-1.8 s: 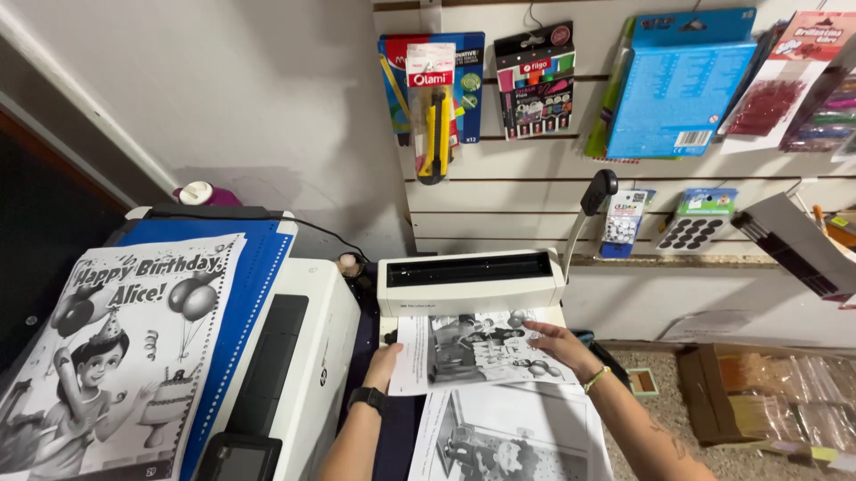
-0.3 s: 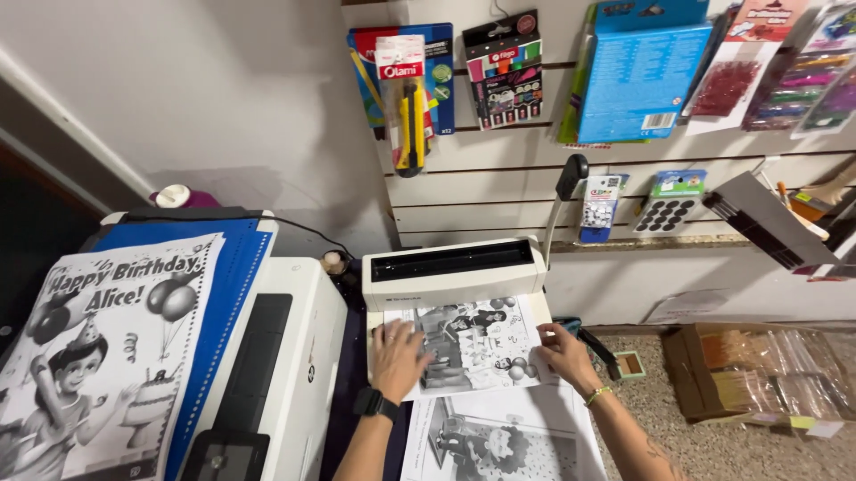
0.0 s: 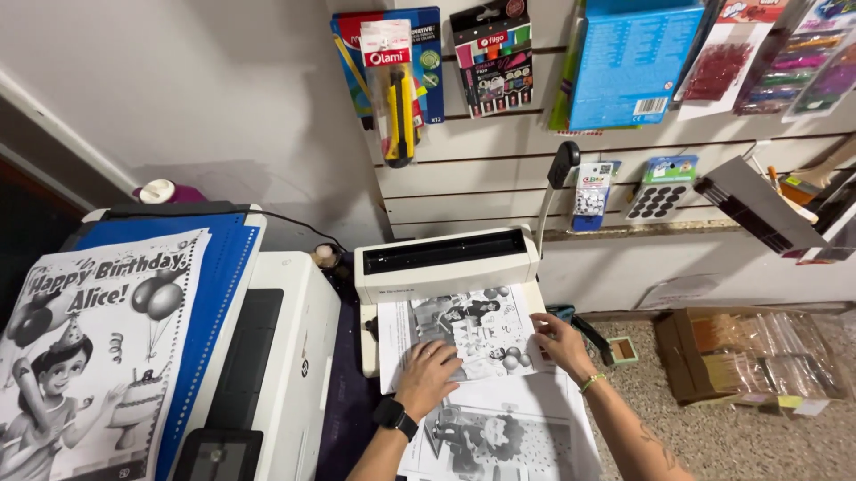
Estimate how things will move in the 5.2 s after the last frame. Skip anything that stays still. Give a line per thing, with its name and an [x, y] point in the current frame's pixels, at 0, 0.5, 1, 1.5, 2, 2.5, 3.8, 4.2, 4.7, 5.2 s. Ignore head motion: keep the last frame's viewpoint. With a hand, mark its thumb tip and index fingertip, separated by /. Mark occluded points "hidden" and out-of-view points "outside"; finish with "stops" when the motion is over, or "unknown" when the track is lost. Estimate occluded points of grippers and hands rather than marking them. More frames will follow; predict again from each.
black-handled binding machine lever: [563, 166] [563, 166] [563, 166] [563, 166] [563, 166] [563, 166] [563, 166] [584, 194] [605, 276] [582, 356]
left hand: [456, 386]/[461, 364] [412, 388]/[391, 382] [434, 420]/[417, 408] [410, 445]/[404, 448] [398, 393]/[393, 387] [411, 397]/[386, 372] [467, 322]/[460, 281] [457, 288]/[430, 238] [451, 289]/[426, 240] [448, 287]/[423, 234]
right hand: [536, 335]/[531, 318] [531, 345]/[530, 317] [532, 346]/[530, 320] [526, 352]/[529, 320] [526, 378]/[522, 345] [527, 381]/[522, 348] [592, 182]/[589, 166] [572, 220]/[581, 214] [569, 280]/[580, 284] [558, 366]/[572, 341]

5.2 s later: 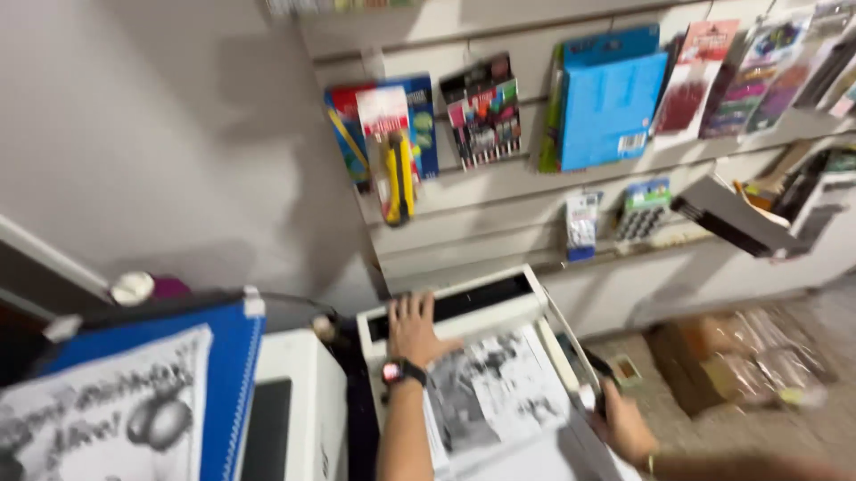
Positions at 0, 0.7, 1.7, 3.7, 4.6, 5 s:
black-handled binding machine lever: [606, 398] [631, 356] [576, 213] stops
printed pages with curly-haired boy at a door: [528, 461] [528, 461] [528, 461] [528, 461] outside [518, 363]
left hand: [464, 343]/[431, 291] [463, 345]/[435, 295] [465, 343]/[435, 295] outside outside [434, 394]/[430, 384]
right hand: [587, 413]/[595, 384] [615, 338]/[601, 332] [600, 167]/[559, 182] [621, 446]/[611, 424] outside/[622, 459] [571, 353]/[573, 345]

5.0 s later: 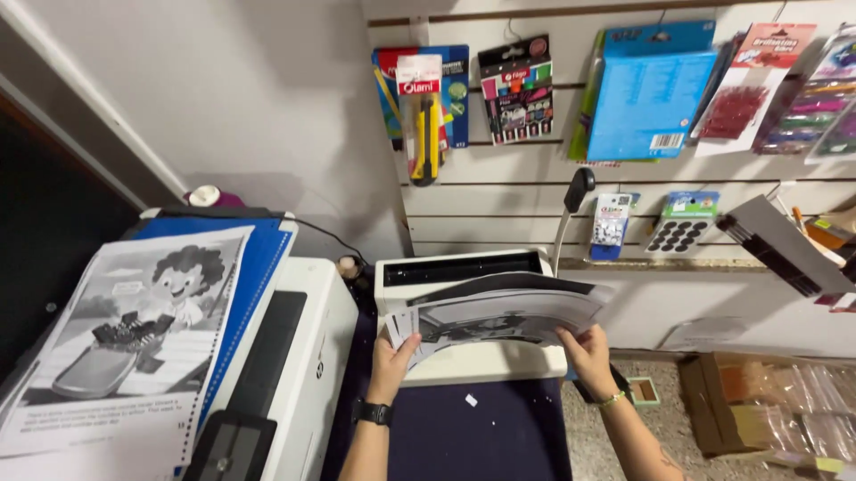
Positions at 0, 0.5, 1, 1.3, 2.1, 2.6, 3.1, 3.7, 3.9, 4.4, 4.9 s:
printed pages with curly-haired boy at a door: [492, 318] [483, 317] [462, 300] [466, 292] [479, 281] [461, 268] [480, 276] [462, 249] [462, 252] [477, 273] [476, 269]
left hand: [417, 333]/[416, 324] [426, 335]/[422, 328] [448, 354]/[447, 344] [482, 333]/[480, 330] [491, 345]/[498, 337] [448, 291]/[439, 253] [499, 352]/[500, 331] [439, 280]/[441, 255] [450, 281]/[467, 269] [503, 337]/[506, 332] [493, 313]/[493, 313]
right hand: [557, 326]/[562, 320] [532, 326]/[530, 326] [554, 260]/[575, 233] [533, 321]/[519, 320] [536, 310]/[518, 321] [544, 310]/[524, 313] [552, 310]/[524, 312] stops

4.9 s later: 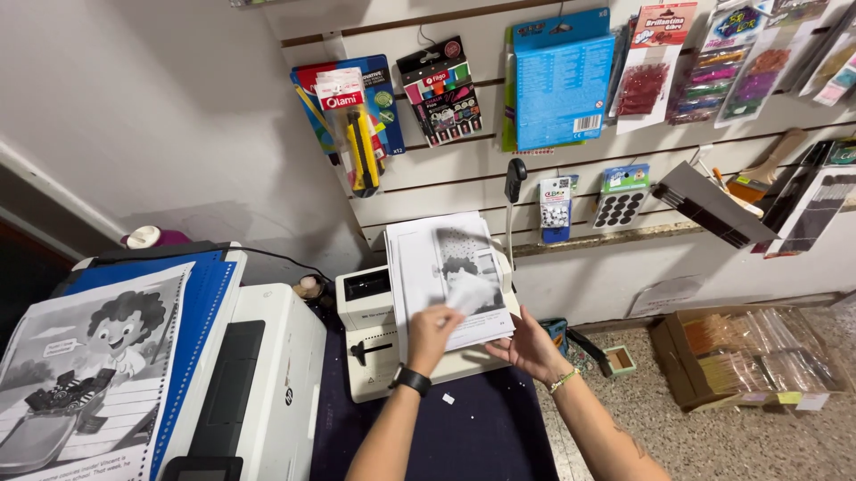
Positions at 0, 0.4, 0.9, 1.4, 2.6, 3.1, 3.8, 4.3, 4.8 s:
left hand: [464, 317]/[464, 317] [423, 302]/[436, 292] [482, 339]/[483, 338] [427, 297]/[402, 283] [436, 291]/[426, 295] [461, 308]/[472, 300] [484, 326]/[480, 326] [407, 281]/[402, 274] [459, 313]/[474, 300]

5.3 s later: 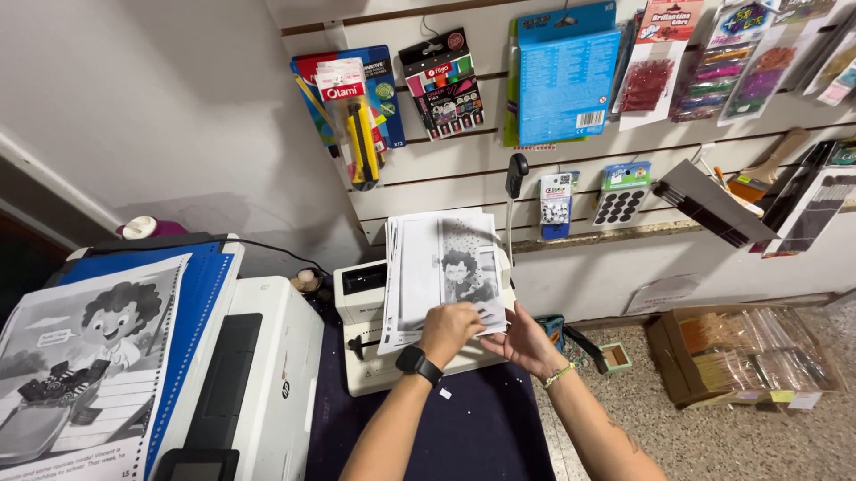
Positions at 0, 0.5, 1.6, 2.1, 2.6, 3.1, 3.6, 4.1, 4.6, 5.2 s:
printed pages with curly-haired boy at a door: [445, 274] [420, 263] [441, 266] [435, 269] [440, 275] [424, 262] [436, 275] [436, 277] [427, 261] [426, 274]
printed pages with dark Open Day 2 cover: hidden hidden hidden hidden hidden hidden hidden hidden [467, 304] [446, 339]
left hand: [485, 326]/[481, 327] [378, 278]/[349, 257] [451, 289]/[446, 289] [428, 287]/[444, 282] [485, 320]/[484, 322] [400, 275]/[391, 265] [473, 311]/[483, 307] [491, 324]/[486, 323] [398, 285]/[384, 278] [417, 313]/[408, 268]
right hand: [516, 299]/[487, 307] [516, 296]/[487, 304] [516, 297]/[490, 305] [514, 296]/[489, 304] [514, 299]/[488, 308] [515, 299]/[487, 306] [515, 298]/[488, 307] [516, 301]/[489, 309] [498, 294]/[484, 307] [460, 309]/[456, 321]

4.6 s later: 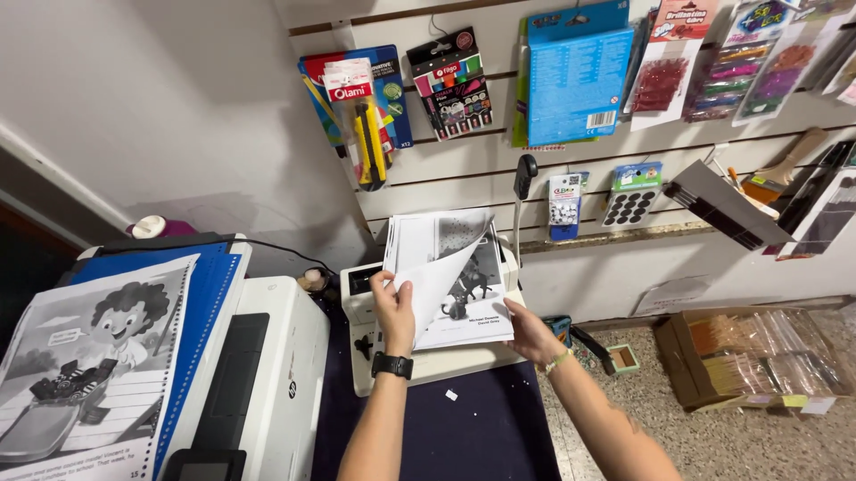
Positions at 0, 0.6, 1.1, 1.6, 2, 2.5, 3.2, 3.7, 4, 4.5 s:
printed pages with curly-haired boy at a door: [433, 261] [432, 274] [440, 267] [442, 302] [468, 376] [456, 346] [445, 305] [446, 299] [448, 300] [453, 305]
printed pages with dark Open Day 2 cover: [473, 305] [451, 339] [472, 395] [453, 420] stops
left hand: [404, 284]/[390, 277] [423, 313]/[415, 268] [412, 301]/[423, 289] [414, 363]/[436, 349] [427, 445]/[446, 414] [391, 383]/[374, 363] [393, 314]/[383, 312] [387, 309]/[368, 304] [401, 310]/[377, 303] [405, 316]/[393, 304]
right hand: [505, 295]/[490, 307] [466, 309]/[462, 321] [477, 431]/[474, 425] [495, 428]/[459, 462] [494, 397]/[495, 386] [507, 362]/[506, 338] [506, 294]/[505, 283] [496, 296]/[500, 281] [494, 300]/[496, 286] [496, 297]/[497, 291]

